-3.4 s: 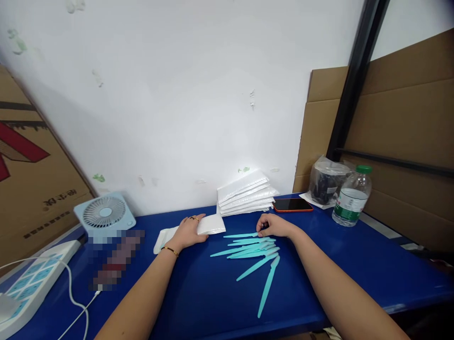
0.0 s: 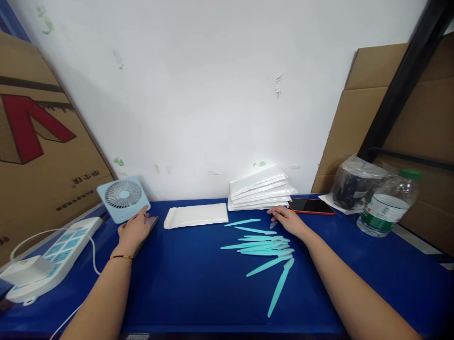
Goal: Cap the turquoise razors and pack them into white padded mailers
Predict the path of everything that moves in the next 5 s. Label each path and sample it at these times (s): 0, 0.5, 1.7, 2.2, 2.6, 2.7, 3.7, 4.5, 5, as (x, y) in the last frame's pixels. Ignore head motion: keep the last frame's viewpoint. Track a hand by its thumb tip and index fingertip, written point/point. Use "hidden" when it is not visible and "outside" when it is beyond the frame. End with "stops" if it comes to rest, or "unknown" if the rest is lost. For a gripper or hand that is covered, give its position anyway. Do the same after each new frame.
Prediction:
turquoise razor: (262, 237) (262, 237) (257, 234) (257, 233) (253, 230) (248, 228) hidden hidden hidden
left hand: (146, 222)/(148, 207) (179, 216)/(181, 207) (249, 233)/(247, 235) (250, 234)/(247, 233) (240, 230)/(238, 231) (238, 228)/(236, 227) (242, 242)/(241, 242) (252, 248)/(249, 246) (252, 242)/(248, 238)
right hand: (273, 212)/(267, 213) (274, 218)/(272, 219) (274, 234)/(277, 232) (278, 236)/(279, 232) (279, 230)/(281, 229) (282, 229)/(284, 228) (264, 242)/(265, 239) (272, 248)/(274, 243) (281, 239)/(281, 234)

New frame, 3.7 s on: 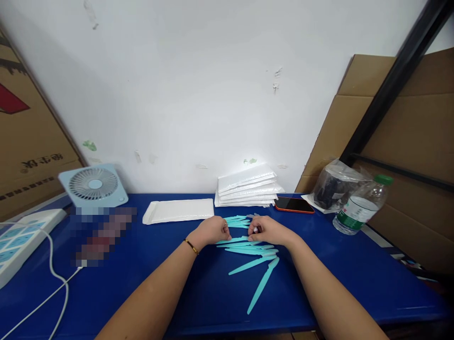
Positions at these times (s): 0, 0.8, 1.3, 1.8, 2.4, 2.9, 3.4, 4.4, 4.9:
turquoise razor: hidden (243, 242) (245, 238) (239, 231) hidden hidden hidden hidden hidden
turquoise razor: hidden (251, 251) (251, 251) (251, 251) (244, 237) (245, 239) hidden hidden hidden
turquoise razor: (250, 264) (250, 264) (250, 264) (250, 264) (250, 264) (250, 264) (255, 260) (244, 241) (244, 241)
left hand: (228, 239)/(227, 239) (237, 246)/(234, 244) (238, 240)/(235, 235) (239, 240)/(235, 232) (235, 236)/(231, 234) (239, 241)/(236, 238) (253, 264)/(248, 259) (263, 274)/(255, 268) unknown
right hand: (250, 240)/(251, 237) (258, 246)/(259, 241) (267, 237)/(266, 231) (268, 230)/(269, 227) (268, 234)/(270, 231) (263, 240)/(264, 237) (270, 243)/(270, 238) (271, 226)/(271, 226) (279, 253)/(274, 247)

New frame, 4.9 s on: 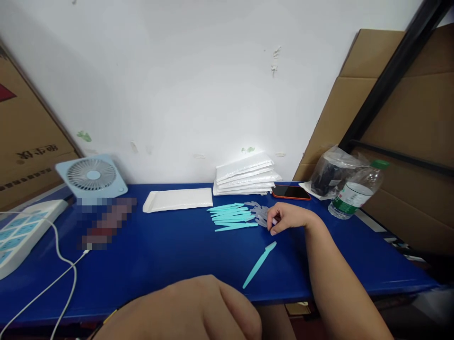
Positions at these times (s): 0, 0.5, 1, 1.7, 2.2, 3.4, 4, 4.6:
turquoise razor: hidden hidden hidden hidden (229, 227) (229, 227) (230, 227) (231, 215)
turquoise razor: (259, 264) (264, 252) (246, 239) (248, 271) (238, 276) stops
clear razor cap: hidden hidden hidden (250, 204) (248, 204) (243, 210) hidden hidden
clear razor cap: hidden hidden hidden hidden hidden hidden (253, 204) (242, 213)
right hand: (274, 236)/(269, 231) (272, 248)/(267, 243) (270, 233)/(266, 232) (259, 205)/(251, 204) (251, 203)/(250, 206) (245, 209)/(243, 210) (257, 203)/(257, 203) (244, 214)/(242, 212)

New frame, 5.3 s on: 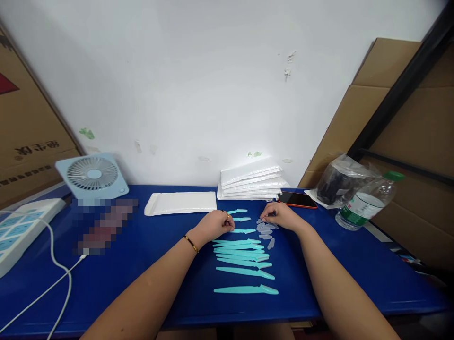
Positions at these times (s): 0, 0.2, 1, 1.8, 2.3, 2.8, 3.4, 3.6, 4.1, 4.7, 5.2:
turquoise razor: (238, 242) (238, 242) (241, 238) (238, 227) (237, 221) hidden hidden hidden hidden hidden hidden
turquoise razor: hidden hidden hidden (239, 243) (239, 243) (244, 236) (240, 224) (240, 225) hidden hidden hidden
turquoise razor: hidden hidden hidden hidden hidden hidden (240, 244) (240, 244) (241, 244) (241, 230) (240, 225)
clear razor cap: hidden hidden hidden hidden hidden (262, 223) (253, 224) (251, 225) hidden hidden hidden
clear razor cap: hidden hidden hidden hidden hidden hidden hidden hidden (262, 232) (254, 226) (249, 225)
left hand: (232, 230)/(233, 231) (231, 223)/(230, 225) (237, 237)/(236, 236) (233, 227)/(231, 228) (237, 226)/(236, 222) (238, 236)/(237, 237) (235, 226)/(234, 227) (235, 225)/(233, 227) (240, 237)/(237, 235) (238, 232)/(234, 232) (237, 227)/(235, 226)
right hand: (264, 220)/(261, 219) (261, 219)/(259, 217) (262, 223)/(260, 223) (259, 224)/(258, 224) (260, 217)/(259, 217) (265, 224)/(265, 222) (254, 226)/(256, 225) (253, 227)/(255, 226) (265, 232)/(263, 228) (259, 227)/(258, 227) (253, 225)/(254, 225)

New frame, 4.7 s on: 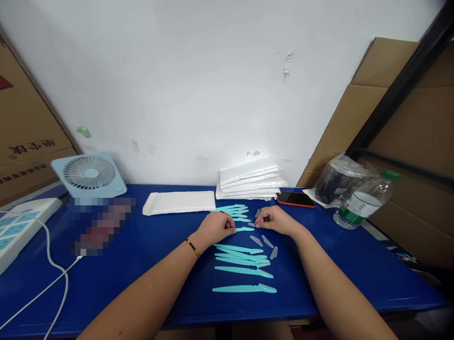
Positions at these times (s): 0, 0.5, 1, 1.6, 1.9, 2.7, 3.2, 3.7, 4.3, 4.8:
turquoise razor: (239, 248) (239, 248) (239, 236) (239, 234) (239, 232) hidden hidden hidden hidden hidden
turquoise razor: hidden hidden (241, 252) (241, 252) (241, 252) (241, 252) (241, 233) (240, 233) hidden hidden
turquoise razor: hidden hidden hidden hidden hidden (240, 256) (240, 256) (240, 256) (242, 240) (242, 237)
clear razor cap: (256, 240) (256, 240) (257, 234) (256, 226) (254, 231) hidden hidden hidden hidden hidden
clear razor cap: (267, 242) (267, 242) (267, 242) (267, 242) (267, 242) (262, 234) (260, 232) (253, 232) hidden hidden
clear razor cap: (274, 252) (274, 252) (274, 252) (274, 252) (274, 252) (274, 252) (274, 252) (274, 252) (266, 244) (257, 233)
left hand: (236, 231)/(232, 232) (235, 226)/(233, 225) (237, 236)/(234, 235) (234, 235)/(232, 235) (234, 235)/(232, 234) (240, 237)/(236, 237) (236, 233)/(234, 235) (235, 230)/(232, 233) (238, 243)/(236, 243) (231, 236)/(231, 241)
right hand: (257, 226)/(256, 226) (251, 224)/(252, 224) (253, 232)/(252, 230) (259, 229)/(259, 226) (258, 233)/(258, 231) (265, 238)/(266, 236) (265, 236)/(267, 234) (259, 233)/(258, 234) (273, 252)/(271, 248) (263, 237)/(263, 238)

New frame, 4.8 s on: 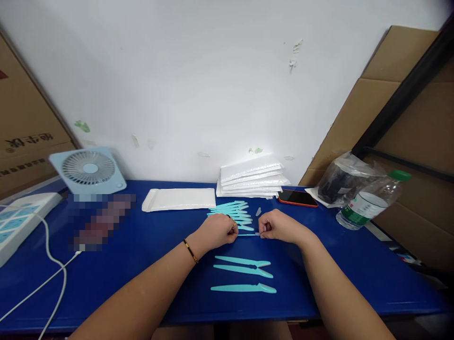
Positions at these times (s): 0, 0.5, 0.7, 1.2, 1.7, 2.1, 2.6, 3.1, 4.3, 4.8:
turquoise razor: (242, 261) (242, 261) (242, 261) (242, 242) (241, 219) (240, 219) (236, 218) hidden hidden hidden
turquoise razor: (243, 269) (243, 269) (243, 269) (243, 269) (243, 269) (243, 269) (243, 269) (248, 251) hidden hidden
turquoise razor: (243, 288) (243, 288) (243, 288) (243, 288) (243, 288) (243, 288) (243, 288) (243, 288) (243, 288) (252, 278)
clear razor cap: hidden hidden hidden hidden (275, 219) (275, 217) (275, 216) (274, 201) hidden hidden
clear razor cap: hidden hidden hidden hidden (272, 222) (272, 222) (272, 222) (272, 222) (271, 221) (263, 214)
left hand: (231, 234)/(231, 239) (231, 226)/(232, 227) (242, 244)/(240, 238) (235, 243)/(236, 242) (236, 216)/(234, 225) (237, 216)/(234, 225) (233, 218)/(233, 221) (243, 247)/(241, 249) (247, 258)/(243, 243) (248, 281)/(245, 271)
right hand: (263, 236)/(264, 237) (262, 219)/(256, 220) (265, 210)/(258, 209) (263, 213)/(258, 213) (269, 205)/(267, 204) (266, 210)/(264, 210) (276, 213)/(273, 212) (273, 208)/(271, 208) (272, 217)/(271, 215) (267, 215)/(267, 216)

